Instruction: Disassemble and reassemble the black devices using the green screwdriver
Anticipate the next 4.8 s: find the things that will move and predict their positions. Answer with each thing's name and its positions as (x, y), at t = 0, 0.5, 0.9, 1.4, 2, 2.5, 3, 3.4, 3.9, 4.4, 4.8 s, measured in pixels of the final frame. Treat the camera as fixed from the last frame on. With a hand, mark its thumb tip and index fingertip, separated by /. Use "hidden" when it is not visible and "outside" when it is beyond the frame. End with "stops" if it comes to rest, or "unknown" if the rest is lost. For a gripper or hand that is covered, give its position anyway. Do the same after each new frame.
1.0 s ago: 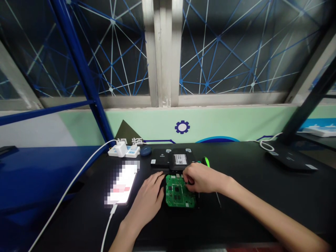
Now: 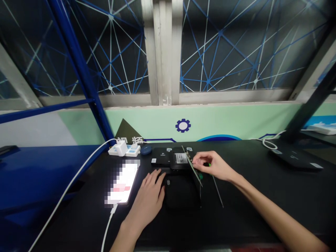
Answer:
green circuit board: (192, 167) (211, 146) (205, 150) (190, 166) (184, 178) (183, 186) (182, 192) stops
right hand: (194, 167)/(194, 166) (206, 152)/(204, 150) (202, 155)/(200, 154) (191, 169)/(193, 168) (188, 177)/(191, 178) (189, 184)/(190, 182) (192, 182)/(191, 183) (192, 184)/(191, 183) (192, 170)/(188, 166) (178, 168)/(176, 148) (177, 171)/(175, 150)

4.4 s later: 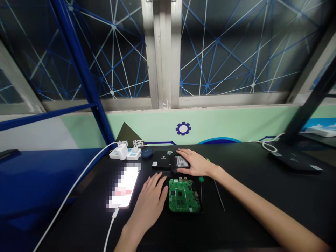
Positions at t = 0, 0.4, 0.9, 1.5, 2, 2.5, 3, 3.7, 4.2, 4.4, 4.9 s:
black device cover with white label: (182, 162) (182, 162) (181, 162) (182, 188) (182, 192) stops
right hand: (178, 171)/(176, 151) (177, 174)/(175, 153) (177, 174)/(176, 154) (178, 208)/(173, 175) (177, 216)/(172, 178) (177, 217)/(172, 179) (178, 219)/(171, 178) (179, 216)/(172, 181) (180, 217)/(172, 181) (180, 216)/(172, 181) (178, 213)/(172, 182)

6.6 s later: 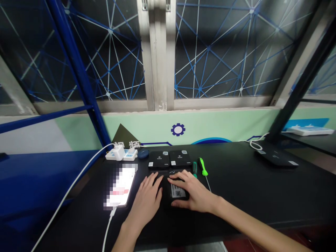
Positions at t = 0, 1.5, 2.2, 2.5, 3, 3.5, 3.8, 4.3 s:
left hand: (160, 189)/(163, 177) (173, 206)/(169, 176) (171, 205)/(169, 177) (174, 205)/(168, 176) (171, 201)/(164, 175) stops
right hand: (173, 208)/(167, 181) (183, 206)/(179, 186) (188, 206)/(178, 185) (183, 179)/(178, 176) (185, 181)/(183, 174) (187, 197)/(181, 174) stops

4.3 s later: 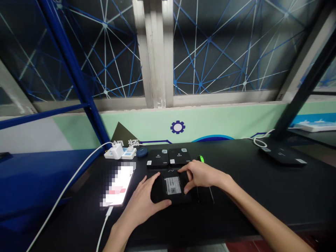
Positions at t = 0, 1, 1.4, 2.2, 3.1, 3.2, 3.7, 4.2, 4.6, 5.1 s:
bright green and black screwdriver: (203, 162) (203, 162) (203, 162) (207, 170) (190, 150) (189, 151) (187, 154) (186, 155) (190, 151) (186, 155)
right hand: (184, 194)/(178, 173) (189, 162)/(189, 163) (194, 162)/(201, 165) (202, 163)/(205, 161) (194, 145)/(195, 140) (193, 146)/(195, 141) (190, 148)/(192, 144) (189, 150)/(191, 145) (194, 144)/(195, 139) (191, 146)/(190, 145)

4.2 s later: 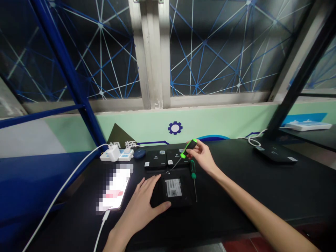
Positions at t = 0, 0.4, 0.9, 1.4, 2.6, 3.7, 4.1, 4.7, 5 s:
left hand: (167, 202)/(159, 175) (166, 202)/(160, 176) (167, 201)/(160, 174) (167, 203)/(165, 179) (167, 201)/(163, 176) (167, 201)/(164, 175) (167, 202)/(163, 176) (167, 201)/(164, 176) (168, 201)/(168, 182)
right hand: (187, 150)/(188, 145) (191, 145)/(192, 140) (188, 147)/(188, 145) (187, 149)/(187, 147) (184, 149)/(184, 148) (185, 150)/(185, 149) (188, 149)/(188, 148) stops

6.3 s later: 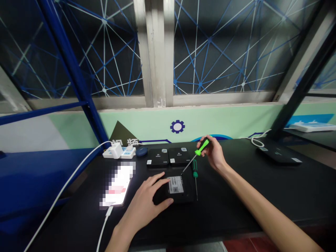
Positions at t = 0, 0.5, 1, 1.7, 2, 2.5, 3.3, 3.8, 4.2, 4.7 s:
bright green and black screwdriver: (198, 152) (197, 153) (189, 158) (189, 158) (189, 157) (191, 157) (191, 157) (199, 152) stops
right hand: (207, 135)/(202, 141) (204, 136)/(200, 142) (193, 140)/(192, 146) (195, 140)/(193, 146) (195, 140)/(193, 146) (195, 139)/(194, 146) (195, 140)/(194, 146) (205, 136)/(203, 140) stops

